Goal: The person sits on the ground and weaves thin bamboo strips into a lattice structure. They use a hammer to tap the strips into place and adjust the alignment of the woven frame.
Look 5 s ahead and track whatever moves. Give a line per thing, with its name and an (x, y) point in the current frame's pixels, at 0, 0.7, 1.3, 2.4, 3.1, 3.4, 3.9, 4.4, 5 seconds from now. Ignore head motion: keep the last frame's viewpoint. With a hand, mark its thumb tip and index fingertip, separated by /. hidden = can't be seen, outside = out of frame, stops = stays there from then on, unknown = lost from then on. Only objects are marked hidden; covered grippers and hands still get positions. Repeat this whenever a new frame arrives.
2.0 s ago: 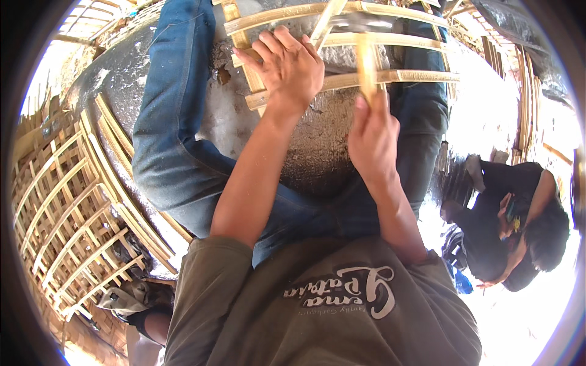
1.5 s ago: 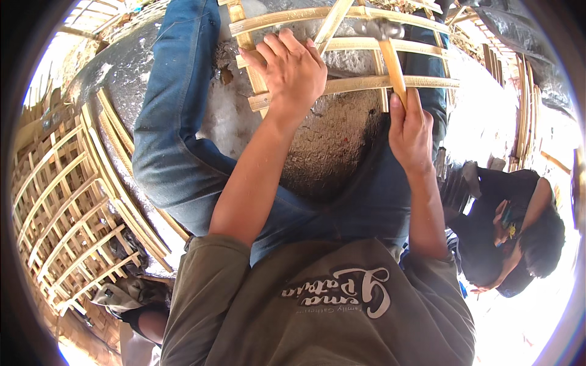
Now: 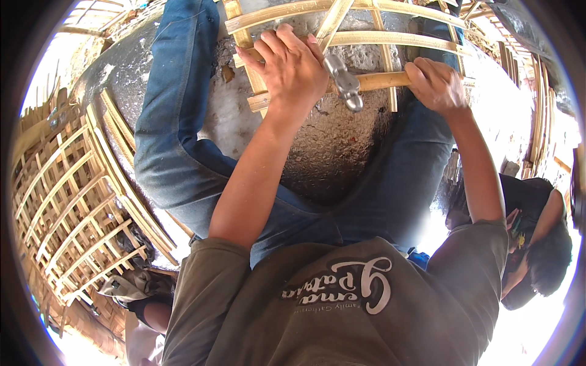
hammer with wooden handle: (380, 81) (369, 18) (359, 29) (362, 29) (365, 26) (366, 25) (367, 25) (404, 20) (384, 63)
bamboo lattice frame: (343, 35) (346, 18) (349, 2) (341, 11) (338, 8) (340, 6) (340, 5) (338, 3) (335, 1)
left hand: (310, 41)/(288, 31) (302, 41)/(282, 29) (304, 48)/(277, 34) (309, 70)/(269, 45) (313, 67)/(274, 44) (314, 67)/(274, 40) (315, 66)/(271, 38) (317, 66)/(278, 40) (316, 65)/(280, 40)
right hand: (409, 70)/(411, 66) (372, 27)/(376, 5) (368, 37)/(372, 9) (373, 38)/(376, 15) (375, 35)/(380, 16) (375, 35)/(380, 16) (376, 34)/(380, 15) (406, 41)/(408, 30) (386, 90)/(385, 84)

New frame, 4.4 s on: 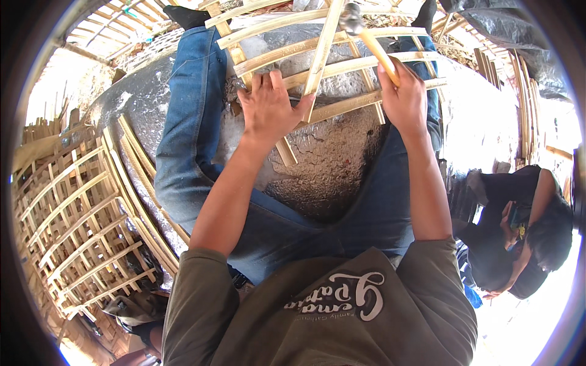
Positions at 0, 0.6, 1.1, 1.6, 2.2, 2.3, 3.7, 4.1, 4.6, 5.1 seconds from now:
hammer with wooden handle: (376, 50) (363, 90) (359, 92) (377, 76) (367, 89) (368, 89) (366, 84) (371, 89) (358, 93) (353, 90)
bamboo lattice frame: (322, 42) (320, 41) (311, 42) (307, 41) (306, 41) (307, 41) (306, 45) stops
left hand: (309, 99)/(276, 79) (309, 99)/(278, 79) (311, 98)/(280, 82) (313, 96)/(283, 84) (312, 97)/(283, 84) (312, 96)/(283, 84) (313, 95)/(284, 82) (311, 94)/(281, 72) (312, 93)/(282, 62) (310, 93)/(281, 63)
right hand: (379, 68)/(380, 58) (367, 113)/(366, 108) (362, 106)/(362, 116) (374, 90)/(376, 98) (367, 107)/(371, 111) (368, 106)/(372, 111) (358, 106)/(364, 103) (362, 109)/(368, 104) (353, 112)/(358, 110) (351, 113)/(357, 110)

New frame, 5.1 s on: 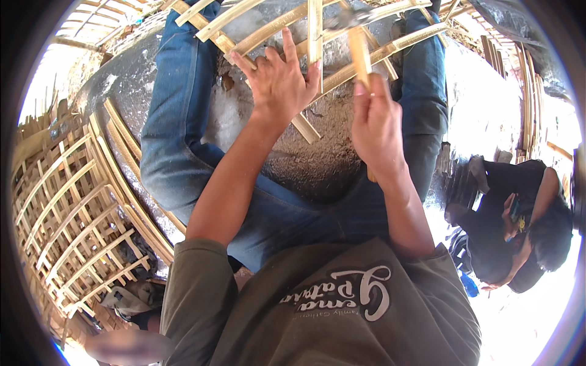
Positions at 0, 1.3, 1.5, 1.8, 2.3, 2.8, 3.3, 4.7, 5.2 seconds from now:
hammer with wooden handle: (362, 62) (372, 61) (346, 65) (361, 67) (393, 72) (368, 69) (376, 65) (351, 59) (391, 71)
bamboo lattice frame: (306, 14) (304, 25) (305, 26) (305, 26) (307, 25) (308, 25) (308, 24) (304, 26) (305, 29)
left hand: (313, 64)/(282, 32) (313, 64)/(282, 32) (315, 65)/(285, 32) (318, 65)/(289, 32) (320, 61)/(288, 29) (323, 59)/(307, 22) (325, 63)/(312, 32) (325, 59)/(307, 30) (330, 57)/(310, 21)
right hand: (359, 86)/(366, 84) (357, 85)/(368, 81) (347, 88)/(356, 89) (359, 92)/(369, 91) (384, 92)/(391, 87) (368, 94)/(372, 89) (372, 90)/(378, 84) (346, 86)/(358, 80) (357, 84)/(369, 80)

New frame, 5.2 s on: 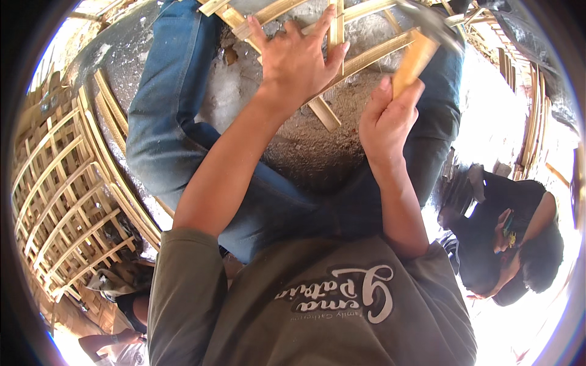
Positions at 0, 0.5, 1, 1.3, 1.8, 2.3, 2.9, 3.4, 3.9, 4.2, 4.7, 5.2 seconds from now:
hammer with wooden handle: (412, 66) (390, 47) (371, 46) (387, 43) (383, 43) (373, 42) (428, 31) (417, 29) (397, 32) (366, 38) (437, 29) (443, 48)
left hand: (346, 40)/outside (344, 40)/outside (341, 39)/outside (342, 40)/outside (344, 45)/(328, 4) (346, 43)/(329, 0) (345, 42)/outside (345, 41)/outside (344, 42)/outside (346, 43)/outside (345, 41)/outside (351, 43)/outside
right hand: (374, 74)/(386, 71) (376, 68)/(384, 71) (373, 64)/(384, 65) (375, 66)/(386, 64) (378, 64)/(386, 69) (374, 65)/(379, 69) (415, 49)/(415, 57) (391, 55)/(395, 60) (397, 54)/(399, 58) (374, 60)/(377, 60) (426, 42)/(413, 55) (401, 60)/(402, 65)

